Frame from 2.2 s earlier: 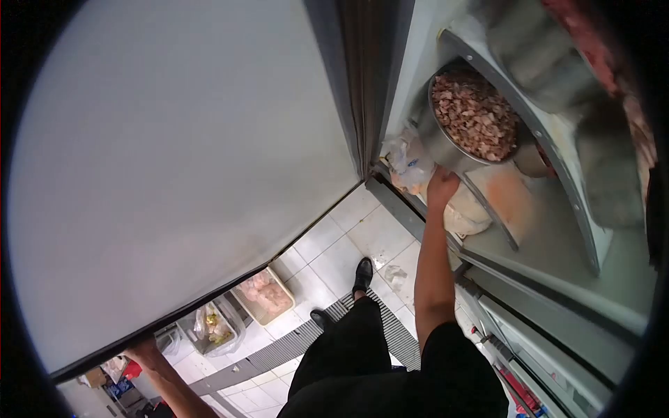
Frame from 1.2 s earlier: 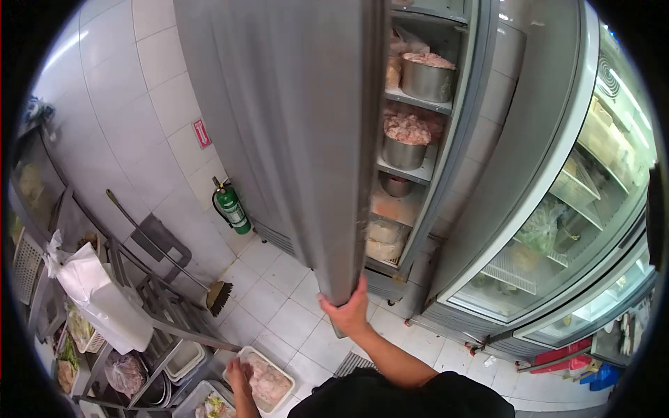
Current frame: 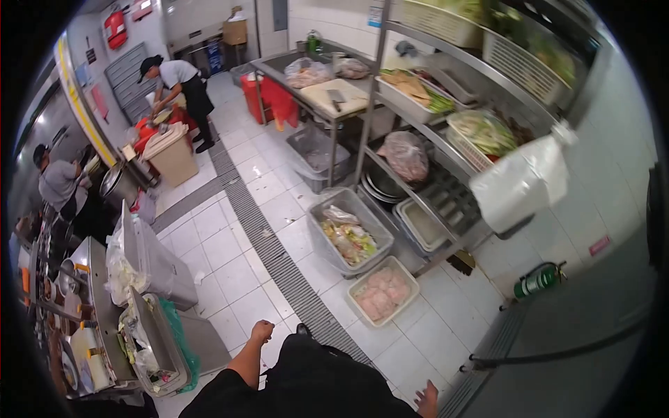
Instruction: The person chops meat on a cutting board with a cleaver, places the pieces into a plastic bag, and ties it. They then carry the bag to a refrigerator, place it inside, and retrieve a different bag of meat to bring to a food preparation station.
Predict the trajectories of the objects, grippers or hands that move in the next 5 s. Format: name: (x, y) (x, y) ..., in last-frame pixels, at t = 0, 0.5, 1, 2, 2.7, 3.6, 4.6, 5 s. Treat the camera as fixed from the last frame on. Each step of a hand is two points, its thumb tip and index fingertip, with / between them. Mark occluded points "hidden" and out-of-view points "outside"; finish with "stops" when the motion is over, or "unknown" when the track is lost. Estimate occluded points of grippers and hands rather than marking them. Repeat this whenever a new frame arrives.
clear bag of sliced meat: (307, 73) (307, 73) (307, 73) (305, 76) (307, 48) (302, 54) (304, 84) (305, 87)
left hand: (273, 325)/(272, 327) (245, 259)/(245, 262) (229, 232)/(231, 237) (290, 71)/(285, 62) (300, 21)/(300, 22) (296, 28)/(302, 28) (295, 59)/(306, 54) (307, 66)/(310, 69)
right hand: (430, 381)/(427, 384) (391, 295)/(393, 293) (332, 186)/(333, 188) (310, 67)/(319, 65) (323, 23)/(324, 25) (311, 29)/(311, 32) (313, 68)/(313, 75) (316, 68)/(316, 75)

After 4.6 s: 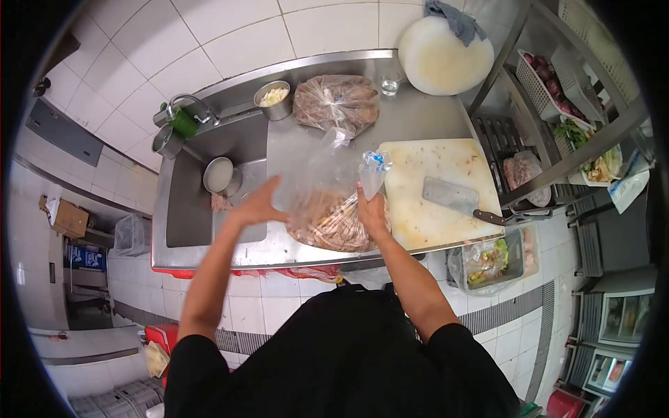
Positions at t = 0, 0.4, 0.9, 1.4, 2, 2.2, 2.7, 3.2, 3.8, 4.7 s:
clear bag of sliced meat: (332, 214) (339, 217) (339, 216) (339, 219) (339, 223) (337, 221) (341, 218) (344, 224) (346, 235) (338, 236)
left hand: (289, 211)/(279, 169) (320, 190)/(323, 186) (308, 181)/(311, 190) (338, 194)/(337, 192) (325, 183)/(330, 187) (307, 180)/(313, 183) (311, 179)/(317, 176) (320, 188)/(324, 188) (325, 224)/(322, 229) (334, 216)/(337, 212)
right hand: (357, 186)/(361, 195) (351, 178)/(355, 187) (360, 169)/(356, 171) (336, 174)/(335, 179) (336, 210)/(329, 192) (355, 240)/(348, 228) (356, 205)/(359, 206) (360, 205)/(364, 207) (368, 219)/(370, 224) (346, 210)/(344, 212)

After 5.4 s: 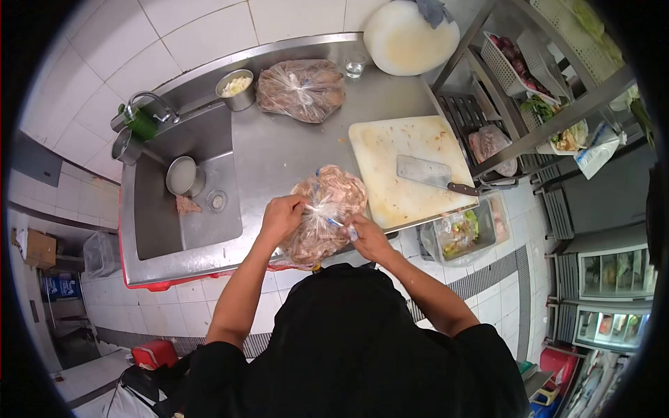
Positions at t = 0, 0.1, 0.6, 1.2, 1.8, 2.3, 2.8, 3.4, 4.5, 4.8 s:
steel refrigerator door: (606, 204) (606, 204) (606, 204) (606, 204) (606, 204) (606, 204) (606, 204) (631, 194) (599, 159) (599, 159)
steel pot of chopped meat: hidden hidden hidden hidden hidden hidden hidden hidden (617, 194) (604, 184)
clear bag of sliced meat: (322, 214) (324, 214) (317, 213) (538, 289) (516, 351) (478, 357) (535, 337) (561, 315) (582, 283) (583, 283)
left hand: (303, 206)/(306, 202) (298, 207)/(300, 204) (298, 269)/(298, 264) (501, 284)/(495, 267) (483, 239)/(483, 238) (585, 246)/(584, 247) (627, 239)/(626, 235) (637, 220)/(636, 216) (613, 194)/(610, 194) (603, 182)/(599, 181)
right hand: (346, 232)/(344, 227) (354, 231)/(349, 220) (325, 210)/(321, 205) (536, 297)/(536, 291) (518, 351)/(514, 354) (483, 353)/(476, 358) (536, 336)/(532, 340) (564, 318)/(560, 323) (586, 286)/(584, 289) (587, 285)/(585, 288)

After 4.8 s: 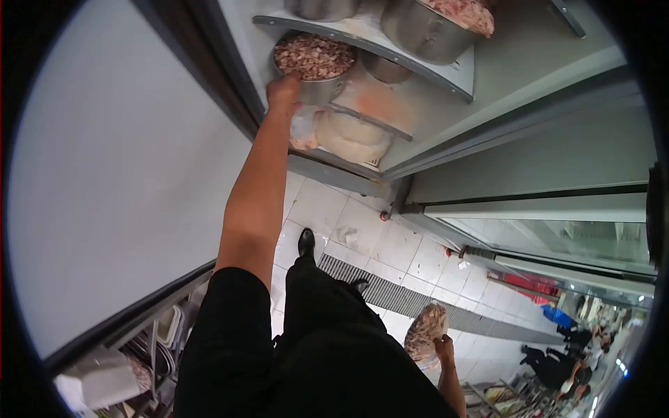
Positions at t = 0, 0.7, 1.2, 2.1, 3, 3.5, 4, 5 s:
steel pot of chopped meat: (314, 66) (313, 65) (388, 93) (399, 96) stops
clear bag of sliced meat: (425, 334) (409, 315) (411, 299) (366, 166) (362, 151) stops
small bag of pale meat: hidden hidden hidden hidden (314, 38) (310, 62) (305, 63) (323, 72)
left hand: (300, 74)/(296, 77) (296, 71)/(295, 76) (366, 98)/(364, 100) (334, 79)/(334, 79) (314, 43)/(308, 30) (316, 78)/(305, 48) (296, 65)/(291, 61) (314, 78)/(303, 59)
right hand: (436, 339)/(436, 339) (421, 321)/(421, 322) (424, 308)/(424, 307) (385, 166)/(393, 156) (382, 149)/(391, 139) (381, 148)/(388, 139) (379, 147)/(384, 141) (379, 147)/(383, 145)

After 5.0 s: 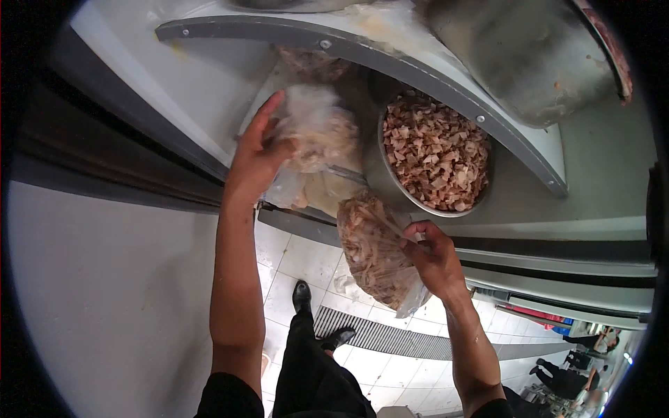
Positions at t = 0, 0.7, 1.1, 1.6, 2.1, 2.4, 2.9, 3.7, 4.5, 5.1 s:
clear bag of sliced meat: (378, 253) (378, 259) (386, 263) (383, 265) (382, 263) (382, 263) (382, 263) (402, 264) (374, 291) (276, 337)
small bag of pale meat: (314, 127) (302, 125) (432, 139) (440, 83) stops
clear bag of meat chunks: (311, 65) (311, 65) (311, 65) (311, 65) (332, 61) (337, 57) (295, 106) (250, 246) outside hidden
left hand: (298, 133)/(280, 96) (281, 115)/(274, 99) (419, 95)/(407, 74) (367, 93)/(364, 82) (321, 29)/(314, 18) (296, 23)/(293, 17) (256, 137)/(255, 124) (251, 285)/(238, 262) outside (147, 385)/(146, 383)
right hand: (403, 243)/(408, 236) (407, 246)/(402, 249) (407, 258)/(402, 258) (405, 265)/(404, 261) (406, 264)/(405, 264) (404, 265)/(403, 265) (405, 266)/(406, 263) (415, 250)/(415, 248) (374, 287)/(377, 282) (285, 329)/(288, 322)

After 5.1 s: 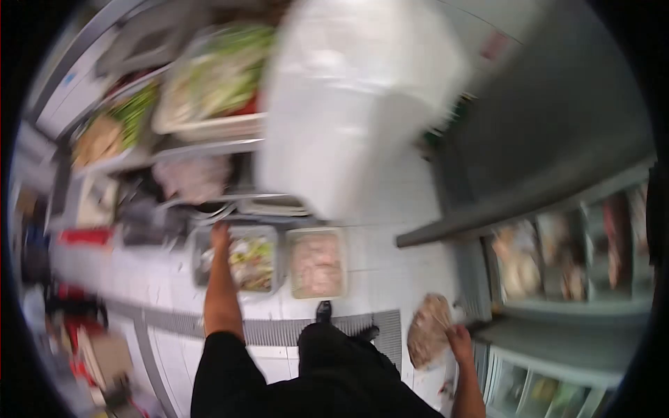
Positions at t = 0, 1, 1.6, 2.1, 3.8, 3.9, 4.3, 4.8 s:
clear bag of sliced meat: (429, 330) (523, 354) (504, 346) (507, 332) (559, 248) (558, 243) (565, 237) (572, 244)
round knotted bag of brown meat strips: hidden (576, 260) hidden hidden (494, 270) (492, 269) (496, 265) (542, 262)
left hand: (229, 225)/(224, 220) (540, 286)/(537, 279) (563, 253)/(563, 248) (563, 249)/(563, 244) (489, 276)/(488, 273) (489, 275)/(488, 273) (493, 271)/(492, 268) (538, 265)/(537, 264)
right hand: (448, 332)/(449, 329) (515, 367)/(515, 365) (500, 361)/(502, 361) (502, 348)/(503, 347) (576, 254)/(575, 252) (576, 244)/(578, 245) (572, 226)/(574, 228) (531, 286)/(535, 293)

